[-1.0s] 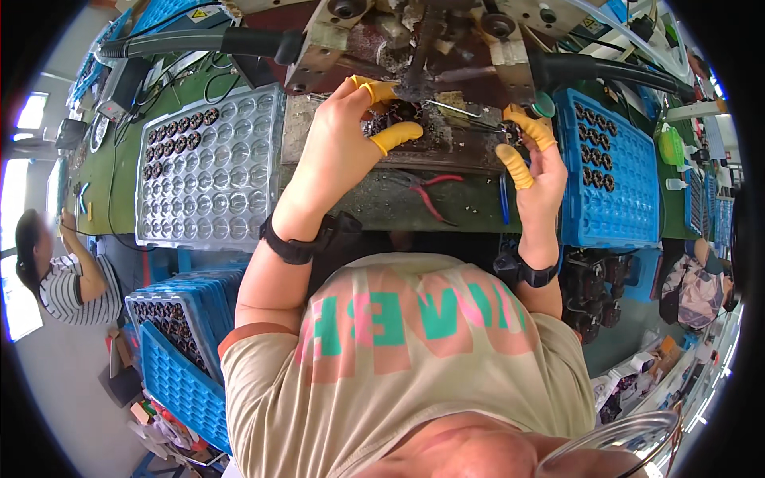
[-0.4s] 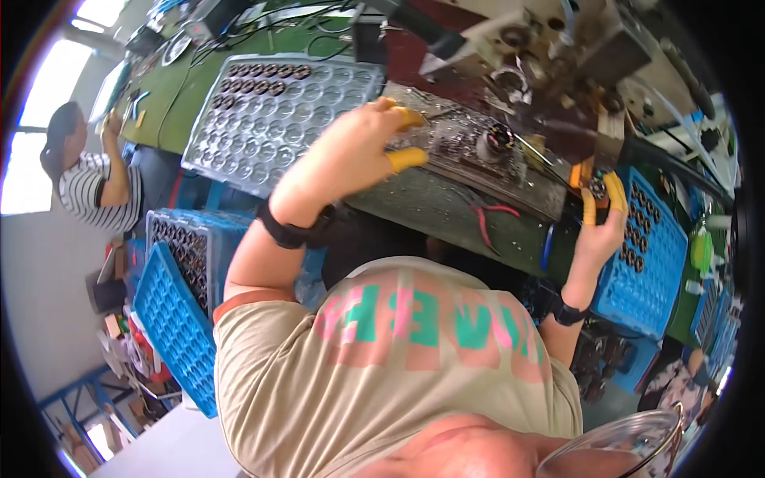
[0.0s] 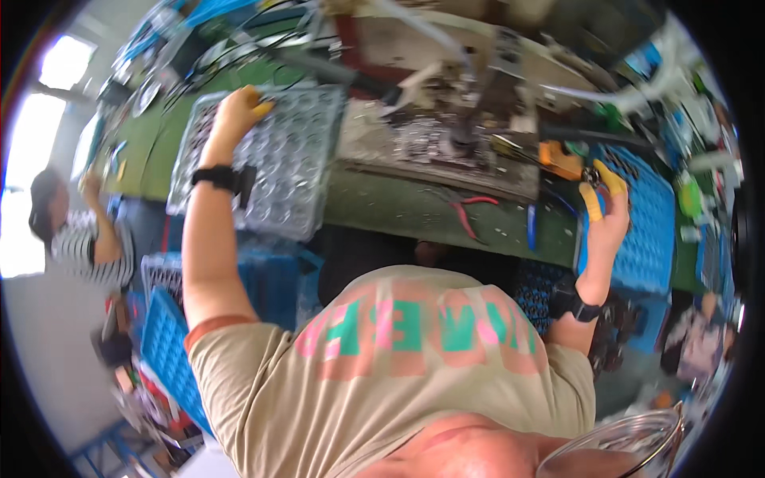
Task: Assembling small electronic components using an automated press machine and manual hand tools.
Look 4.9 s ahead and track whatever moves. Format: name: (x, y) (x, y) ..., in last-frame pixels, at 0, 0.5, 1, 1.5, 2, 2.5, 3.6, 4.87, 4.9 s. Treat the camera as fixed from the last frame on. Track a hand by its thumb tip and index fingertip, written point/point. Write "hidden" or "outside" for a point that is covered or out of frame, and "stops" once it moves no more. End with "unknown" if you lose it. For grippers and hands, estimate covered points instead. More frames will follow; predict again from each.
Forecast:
round black wired component: (591, 176) (641, 194) (635, 187) stops
round black wired component: (464, 135) (464, 135) (464, 135) (464, 135) (464, 135) (464, 135) (464, 130) (562, 149) (561, 149)
round black wired component: (255, 101) (243, 98) (259, 122) (281, 154) (281, 154) (281, 155) (400, 144) (455, 133) (455, 133)
left hand: (268, 110)/(256, 101) (248, 103)/(239, 96) (205, 147)/(199, 130) (276, 165)/(272, 148) (278, 165)/(274, 147) (278, 165)/(274, 149) (409, 163)/(395, 130) (463, 156)/(446, 115) (463, 158)/(447, 116)
right hand: (589, 185)/(604, 166) (636, 200)/(642, 192) (642, 204)/(649, 192) (528, 200)/(532, 192) (524, 196)/(528, 188) (523, 197)/(528, 189) (454, 148)/(474, 120) (550, 156)/(574, 142) (548, 156)/(572, 142)

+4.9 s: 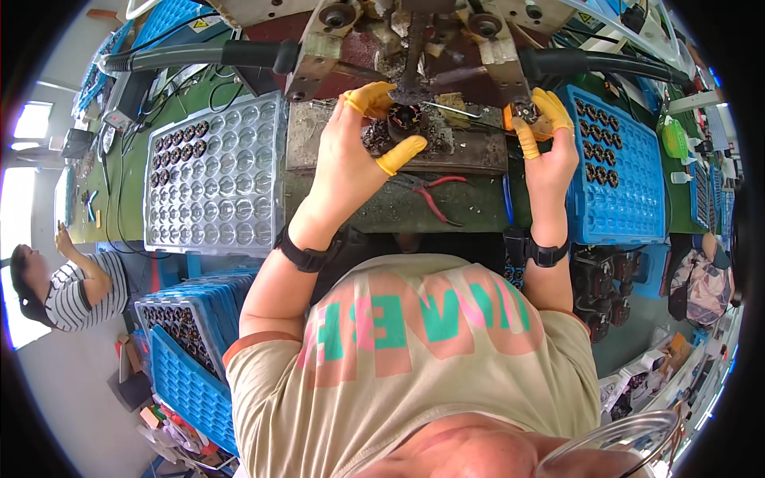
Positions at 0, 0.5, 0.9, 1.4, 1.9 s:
round black wired component: (527, 114) (517, 117) (456, 150) (443, 144) (535, 120)
left hand: (418, 142)/(391, 100) (410, 138)/(402, 115) (407, 138)/(403, 109) (410, 140)/(403, 111) (387, 148)/(348, 101)
right hand: (515, 122)/(540, 103) (507, 125)/(530, 108) (448, 170)/(462, 127) (436, 163)/(446, 119) (525, 125)/(545, 110)

